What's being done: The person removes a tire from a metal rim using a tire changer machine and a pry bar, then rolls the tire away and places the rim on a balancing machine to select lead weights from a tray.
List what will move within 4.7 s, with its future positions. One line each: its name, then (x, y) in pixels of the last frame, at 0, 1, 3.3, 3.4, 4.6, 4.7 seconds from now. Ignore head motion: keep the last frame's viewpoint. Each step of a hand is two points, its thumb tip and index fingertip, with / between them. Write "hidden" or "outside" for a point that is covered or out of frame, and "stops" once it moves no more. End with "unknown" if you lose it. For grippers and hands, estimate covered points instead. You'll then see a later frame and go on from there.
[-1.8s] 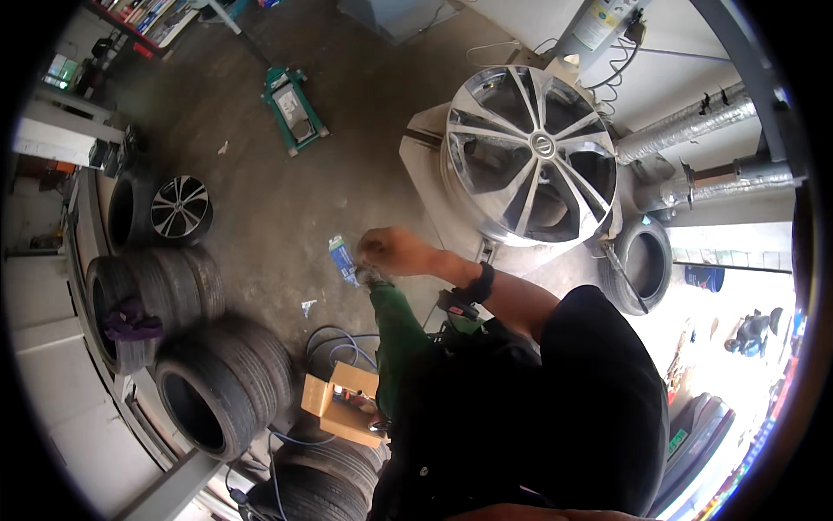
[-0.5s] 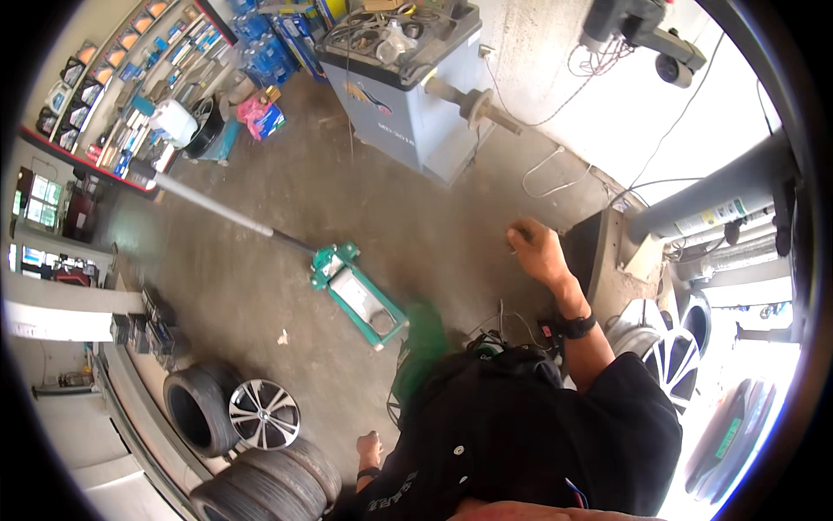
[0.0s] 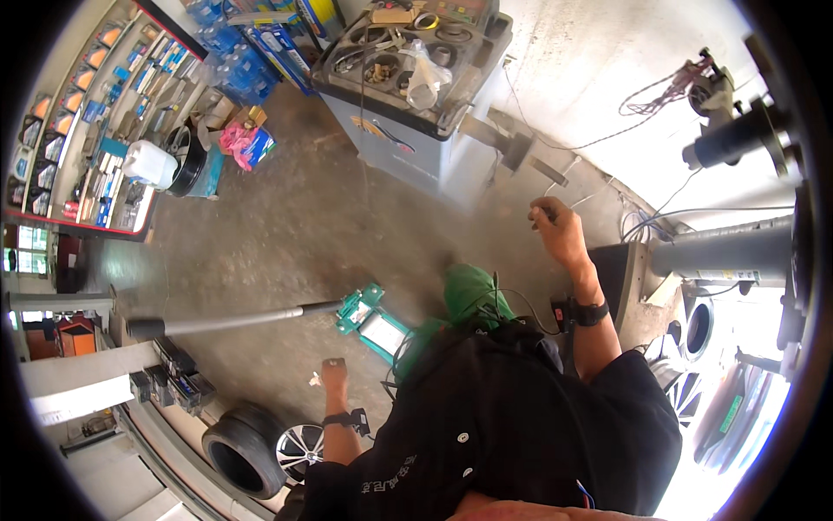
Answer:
empty clear plastic bag: (423, 86) (455, 51) (411, 89) (415, 89) (432, 98) (429, 95)
clear plastic bag with silver weight strips: (424, 60) (424, 60) (409, 53) (413, 53) (444, 50) (440, 46)
left hand: (342, 364)/(342, 363) (294, 211)/(289, 213) (317, 79)/(319, 87) (316, 82)/(317, 91) (307, 87)/(305, 97) (307, 85)/(306, 96)
right hand: (536, 209)/(534, 205) (480, 51)/(475, 52) (429, 71)/(434, 68) (433, 71)/(437, 68) (467, 81)/(460, 81) (467, 75)/(460, 75)

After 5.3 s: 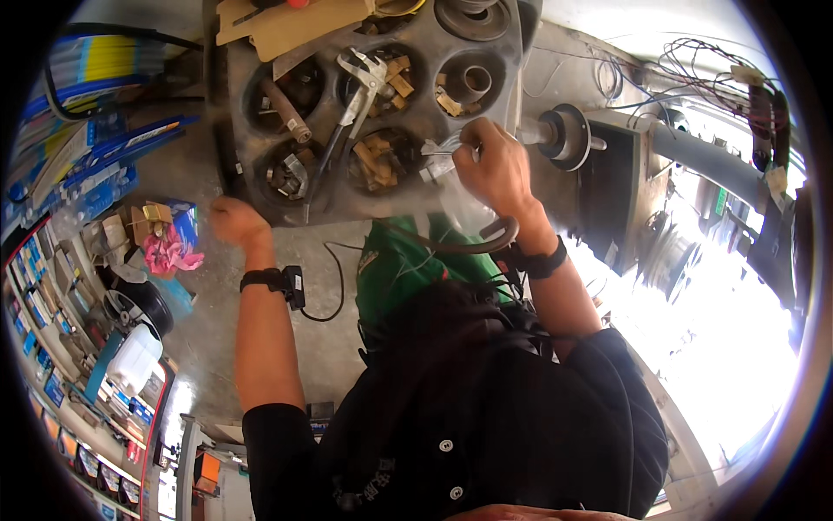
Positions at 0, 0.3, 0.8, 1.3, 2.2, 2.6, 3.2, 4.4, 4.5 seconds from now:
clear plastic bag with silver weight strips: (449, 159) (482, 155) stops
wheel weight pliers: (346, 122) (352, 114) (377, 175) (466, 113) (415, 114) (407, 108) stops
open brown cardboard box: (299, 25) (299, 25) (299, 25) (299, 25) (299, 25) (299, 25) (298, 7) (275, 21) (271, 24)
right hand: (469, 146)/(469, 134) (367, 149)/(341, 128) (384, 183)/(369, 171) (396, 141)/(423, 127) (436, 103)/(452, 98) (394, 30)/outside outside outside outside

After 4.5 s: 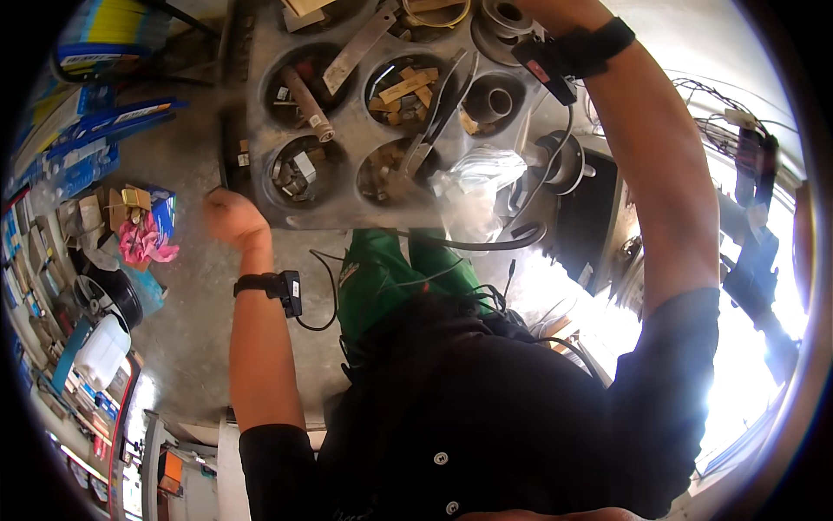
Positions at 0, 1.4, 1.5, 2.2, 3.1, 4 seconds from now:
open brown cardboard box: (310, 9) (343, 8) stops
flat rusty metal blade: (358, 49) (332, 99) (332, 84) (365, 46) (424, 111) (392, 102)
metal centering cone: (508, 13) (508, 13) (508, 13) (508, 13) (508, 13) (525, 25)
left hand: (215, 192)/(223, 192) (224, 188)/(232, 190) (224, 188)/(233, 191) (223, 187)/(232, 184) (219, 187)/(228, 186) (201, 206)/(205, 209)
right hand: outside (325, 127)/(314, 98) (314, 92)/(315, 67) (353, 86)/(340, 60) (483, 99)/(470, 84) (513, 36)/(536, 6)

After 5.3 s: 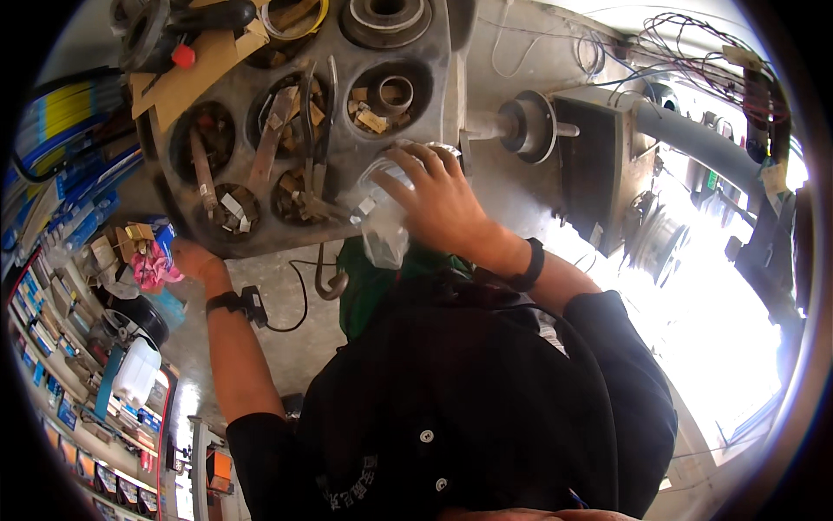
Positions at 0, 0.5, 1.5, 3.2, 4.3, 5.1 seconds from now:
empty clear plastic bag: (385, 242) (385, 242) (385, 242) (412, 179) (397, 226) (388, 229)
clear plastic bag with silver weight strips: (387, 185) (417, 135) (440, 124) (368, 137) stops
left hand: (174, 236)/(182, 241) (172, 234)/(181, 235) (176, 231)/(184, 233) (174, 227)/(186, 227) (181, 221)/(190, 218) (183, 219)/(193, 215)
right hand: (399, 212)/(383, 174) (436, 129)/(444, 126) (490, 116)/(471, 118) (439, 154)/(445, 119) (370, 190)/(380, 179) (382, 209)/(375, 181)

